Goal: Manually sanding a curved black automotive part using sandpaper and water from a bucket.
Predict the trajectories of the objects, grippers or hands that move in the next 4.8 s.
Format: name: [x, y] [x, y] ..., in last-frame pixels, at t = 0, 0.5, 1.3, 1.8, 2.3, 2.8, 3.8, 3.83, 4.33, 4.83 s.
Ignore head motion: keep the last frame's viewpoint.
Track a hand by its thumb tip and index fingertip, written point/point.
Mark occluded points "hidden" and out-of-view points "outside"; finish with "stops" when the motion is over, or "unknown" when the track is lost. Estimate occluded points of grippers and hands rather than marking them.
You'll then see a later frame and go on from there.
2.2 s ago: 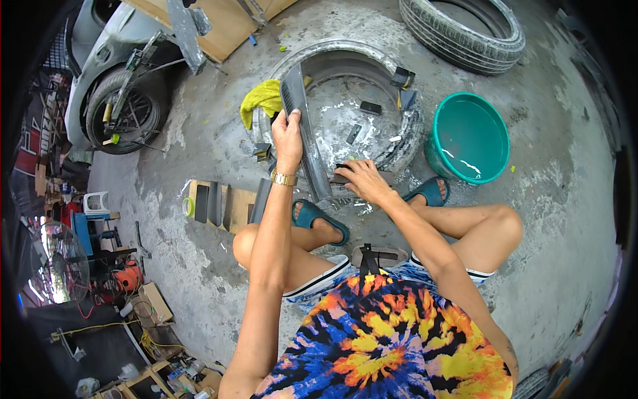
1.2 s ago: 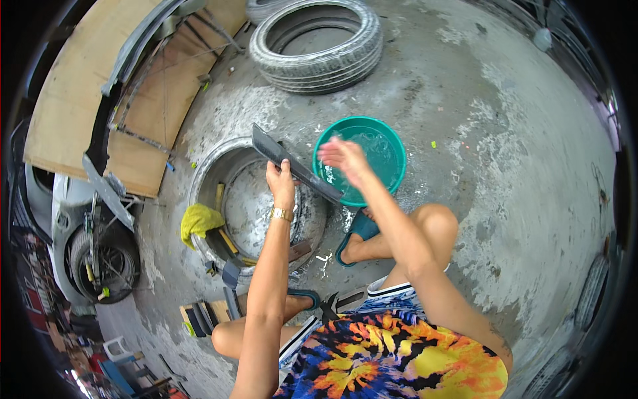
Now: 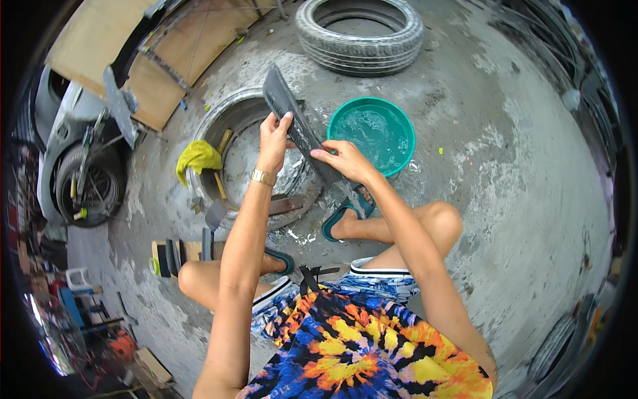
curved black automotive trim part: [300, 128] [257, 137] [218, 156] [220, 162] [223, 166] [245, 168] [256, 228] [252, 230] [262, 243] [264, 240]
left hand: [290, 113]/[295, 113] [244, 117]/[250, 118] [202, 142]/[207, 139] [204, 145]/[210, 145] [211, 149]/[216, 145] [235, 154]/[240, 157] [249, 245]/[270, 244] [249, 247]/[270, 246] [262, 257]/[281, 256] [263, 257]/[282, 254]
right hand: [312, 155]/[323, 155] [312, 187]/[302, 168] [273, 210]/[259, 181] [274, 207]/[260, 186] [269, 211]/[264, 196] [260, 204]/[259, 185] [255, 210]/[259, 199] [259, 214]/[257, 201] [295, 274]/[269, 263] [276, 239]/[255, 227]

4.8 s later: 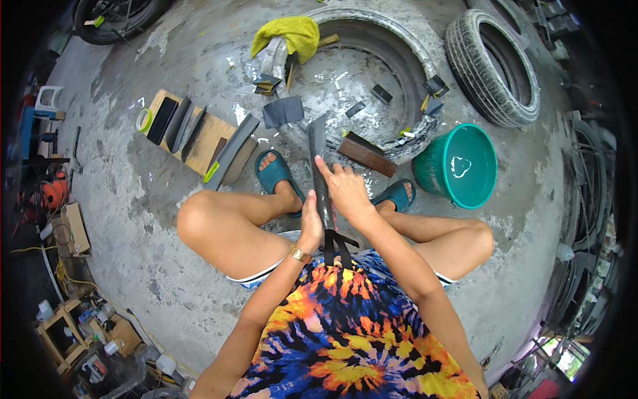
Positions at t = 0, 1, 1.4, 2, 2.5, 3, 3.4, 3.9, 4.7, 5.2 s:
curved black automotive trim part: [320, 173] [319, 180] [321, 177] [337, 184] [338, 183] [347, 183] [354, 193] [346, 173] [348, 184] [334, 183]
brown and black sanding block: [368, 155] [359, 156] [360, 155] [367, 180] [363, 211] [381, 186] [366, 171] [354, 206] [363, 184] [368, 218]
left hand: [310, 191]/[328, 199] [308, 191]/[327, 201] [310, 191]/[328, 203] [321, 192]/[337, 206] [323, 189]/[336, 206] [333, 190]/[346, 203] [341, 187]/[351, 199] [334, 178]/[347, 185] [342, 195]/[343, 192] [320, 188]/[332, 199]
right hand: [336, 182]/[324, 155] [355, 164]/[355, 140] [358, 165]/[356, 144] [354, 187]/[353, 165] [348, 223]/[346, 200] [358, 193]/[363, 171] [363, 168]/[363, 152] [358, 202]/[355, 185] [359, 181]/[360, 165] [342, 221]/[347, 199]

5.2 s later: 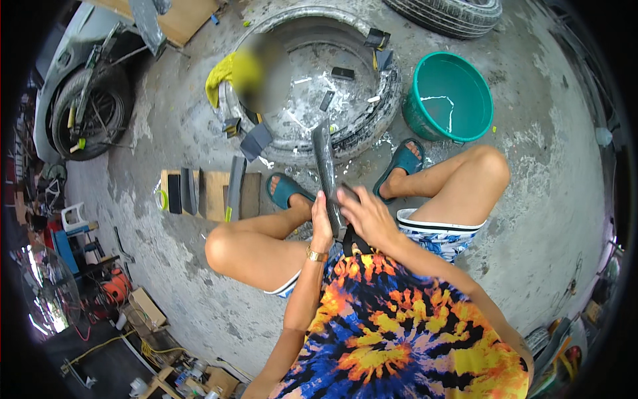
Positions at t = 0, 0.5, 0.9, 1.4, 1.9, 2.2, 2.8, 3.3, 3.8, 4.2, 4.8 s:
curved black automotive trim part: [327, 178] [327, 171] [328, 172] [323, 176] [331, 175] [330, 168] [341, 165] [340, 157] [326, 166] stops
brown and black sanding block: [352, 200] [344, 163] [346, 167] [350, 201] [343, 154] [346, 157] [358, 189] [340, 143] [345, 186] [357, 191] [350, 184]
left hand: [315, 188]/[333, 192] [316, 187]/[337, 195] [317, 188]/[337, 196] [312, 187]/[332, 192] [321, 188]/[339, 196] [324, 185]/[343, 192] [336, 181]/[341, 176] [338, 177]/[343, 172] [322, 185]/[337, 185] [324, 186]/[342, 190] [319, 187]/[337, 194]
right hand: [346, 209]/[339, 188] [340, 180]/[337, 159] [341, 180]/[337, 160] [346, 211]/[338, 192] [339, 162]/[335, 143] [341, 167]/[338, 149] [358, 197]/[353, 180] [345, 159]/[340, 141] [343, 193]/[338, 174] [351, 196]/[346, 176] [347, 197]/[341, 178]

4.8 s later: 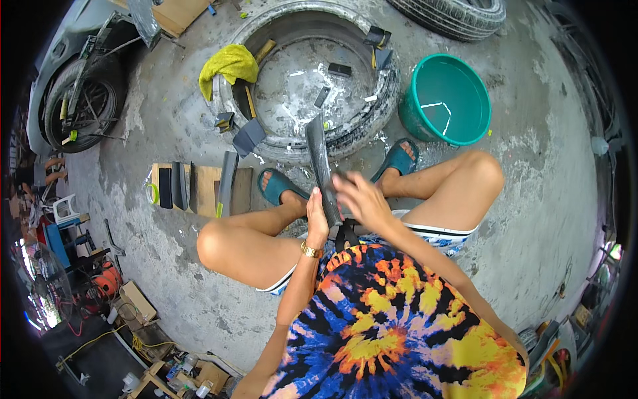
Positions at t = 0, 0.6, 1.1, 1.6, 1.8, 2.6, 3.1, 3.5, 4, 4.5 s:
curved black automotive trim part: [322, 170] [329, 168] [325, 172] [328, 168] [324, 172] [329, 168] [334, 166] [339, 167] [345, 166] [302, 168]
brown and black sanding block: [346, 186] [342, 160] [350, 202] [340, 155] [350, 201] [410, 146] [440, 117] [350, 180] [359, 161] [348, 183]
left hand: [315, 186]/[332, 194] [321, 188]/[335, 186] [319, 190]/[331, 187] [323, 188]/[339, 189] [317, 188]/[330, 186] [327, 177]/[340, 173] [322, 182]/[345, 190] [326, 182]/[348, 194] [335, 183]/[354, 190] [330, 179]/[320, 174]
right hand: [342, 198]/[337, 179] [339, 182]/[337, 162] [342, 204]/[340, 184] [338, 172]/[336, 153] [343, 202]/[340, 182] [428, 106]/[431, 102] [431, 115]/[429, 103] [349, 188]/[343, 162] [356, 177]/[353, 153] [347, 173]/[343, 156]

